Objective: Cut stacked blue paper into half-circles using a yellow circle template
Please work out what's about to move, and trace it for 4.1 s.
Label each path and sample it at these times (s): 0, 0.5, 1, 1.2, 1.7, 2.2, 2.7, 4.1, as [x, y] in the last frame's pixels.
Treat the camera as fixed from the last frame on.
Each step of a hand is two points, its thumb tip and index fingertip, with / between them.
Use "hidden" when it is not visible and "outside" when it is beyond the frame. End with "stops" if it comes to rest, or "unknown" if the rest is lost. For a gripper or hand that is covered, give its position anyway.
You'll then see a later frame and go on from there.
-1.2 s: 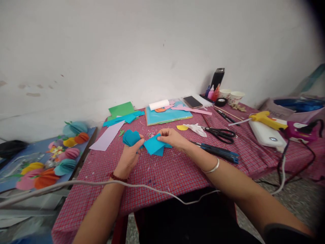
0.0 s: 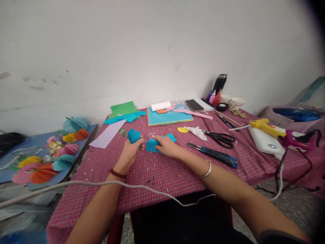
stack of blue paper squares: [134, 136] [134, 139] [135, 139] [137, 139] [138, 140] [145, 142] [147, 143] [138, 138]
blue paper square: [152, 146] [165, 145] [163, 145] [162, 146] [160, 146] [160, 146] hidden hidden
left hand: [145, 139]/[143, 138] [142, 138]/[144, 138] [144, 139]/[146, 140] [145, 140]/[146, 141] [138, 134]/[147, 140] [137, 138]/[153, 143] [142, 140]/[154, 144] [149, 143]/[147, 139]
right hand: [156, 146]/[154, 142] [165, 146]/[161, 132] [165, 148]/[159, 136] [166, 148]/[157, 138] [164, 150]/[155, 139] [157, 137]/[156, 140] [154, 142]/[157, 144] [156, 137]/[150, 142]

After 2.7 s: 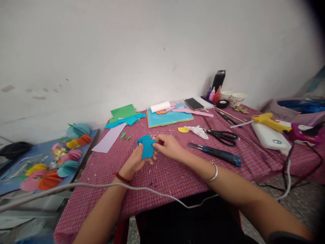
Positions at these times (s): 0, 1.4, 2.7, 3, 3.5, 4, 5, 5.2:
stack of blue paper squares: [147, 146] [138, 141] [137, 142] [137, 143] [132, 141] [136, 141] [133, 149] [131, 147]
blue paper square: hidden hidden hidden hidden [153, 145] [155, 153] [153, 151] [154, 156]
left hand: [142, 143]/[155, 146] [149, 146]/[147, 141] [150, 144]/[147, 144] [150, 144]/[147, 143] [141, 139]/[140, 137] [149, 143]/[146, 140] [142, 145]/[137, 142] [141, 144]/[137, 142]
right hand: [154, 144]/[158, 146] [155, 140]/[150, 144] [153, 143]/[148, 142] [152, 144]/[148, 143] [154, 141]/[155, 144] [154, 140]/[157, 144] [155, 137]/[159, 138] [155, 145]/[157, 146]

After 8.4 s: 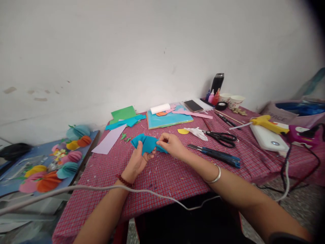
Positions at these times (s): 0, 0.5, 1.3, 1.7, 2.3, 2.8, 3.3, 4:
stack of blue paper squares: [144, 143] [147, 144] [143, 147] [143, 146] [134, 143] [132, 142] [136, 142] [135, 142]
blue paper square: hidden hidden hidden hidden [153, 153] [153, 157] [159, 146] [157, 145]
left hand: [142, 140]/[151, 143] [147, 142]/[152, 141] [150, 146]/[148, 144] [149, 146]/[149, 144] [143, 141]/[141, 138] [144, 141]/[144, 140] [148, 142]/[147, 138] [146, 143]/[146, 145]
right hand: [157, 143]/[160, 145] [157, 143]/[160, 146] [158, 136]/[158, 139] [155, 145]/[154, 141] [156, 148]/[161, 150] [153, 151]/[161, 150] [159, 141]/[161, 141] [160, 142]/[161, 139]

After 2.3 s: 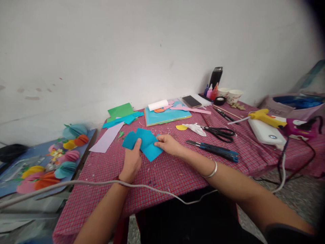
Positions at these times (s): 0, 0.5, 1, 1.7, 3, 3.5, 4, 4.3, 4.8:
stack of blue paper squares: [131, 140] [129, 140] [133, 140] [133, 140] [135, 141] [129, 141] [138, 141] [124, 139] [124, 139]
blue paper square: [151, 150] [151, 154] [157, 143] [155, 142] [153, 146] [153, 141] [159, 137] [162, 137] [161, 142]
left hand: [141, 139]/[138, 136] [141, 139]/[142, 137] [146, 140]/[144, 135] [144, 140]/[144, 142] [145, 140]/[145, 142] [135, 138]/[138, 139] [144, 139]/[141, 137] [130, 136]/[127, 136] [129, 136]/[127, 136]
right hand: [154, 145]/[159, 147] [151, 148]/[159, 147] [157, 138]/[159, 138] [158, 139]/[158, 136] [156, 146]/[152, 142] [154, 142]/[155, 140] [162, 132]/[159, 130] [167, 134]/[163, 132] [166, 138]/[161, 138]

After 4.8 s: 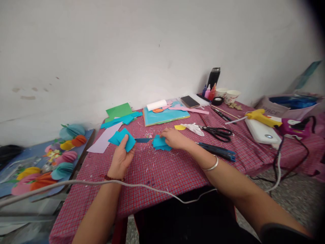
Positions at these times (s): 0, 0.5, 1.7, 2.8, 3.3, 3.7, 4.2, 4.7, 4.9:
stack of blue paper squares: [122, 139] [130, 141] [132, 143] [131, 142] [132, 143] [127, 137] [133, 139] [126, 140] [124, 140]
blue paper square: [143, 140] [149, 152] [154, 145] [152, 149] [153, 144] [160, 128] [152, 143] [159, 136] [158, 133]
left hand: [128, 136]/[125, 136] [134, 139]/[134, 139] [146, 144]/[143, 137] [147, 146]/[144, 137] [148, 146]/[140, 132] [142, 144]/[138, 134] [144, 141]/[142, 141] [136, 140]/[130, 142] [136, 140]/[129, 142]
right hand: [165, 138]/[160, 139] [153, 147]/[149, 147] [154, 138]/[153, 139] [154, 140]/[156, 141] [153, 146]/[150, 141] [168, 128]/[163, 127] [162, 139]/[152, 137] [165, 134]/[164, 136] [165, 126]/[170, 130]

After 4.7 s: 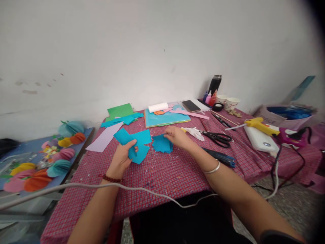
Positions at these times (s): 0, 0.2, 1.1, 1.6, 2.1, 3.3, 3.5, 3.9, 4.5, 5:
stack of blue paper squares: [127, 140] [125, 140] [134, 146] [135, 147] [134, 147] [113, 138] [113, 137] [118, 138] [118, 140] [128, 142]
blue paper square: hidden hidden [151, 141] [151, 143] [151, 138] [165, 131] [164, 138] [158, 145] hidden hidden
blue paper square: hidden hidden hidden hidden hidden [140, 140] [140, 140] [140, 140] [154, 139] [155, 137]
left hand: [138, 141]/[131, 143] [137, 140]/[131, 143] [148, 150]/[146, 148] [149, 153]/[147, 152] [148, 149]/[145, 146] [127, 135]/[121, 132] [127, 135]/[121, 131] [130, 137]/[127, 138] [131, 138]/[130, 138] [141, 142]/[136, 145]
right hand: [166, 136]/[165, 138] [167, 128]/[171, 133] [160, 148]/[155, 145] [159, 151]/[155, 147] [156, 146]/[155, 145] [168, 132]/[165, 126] [168, 137]/[165, 135] [167, 145]/[160, 146] [156, 144]/[152, 137] [156, 143]/[153, 137]

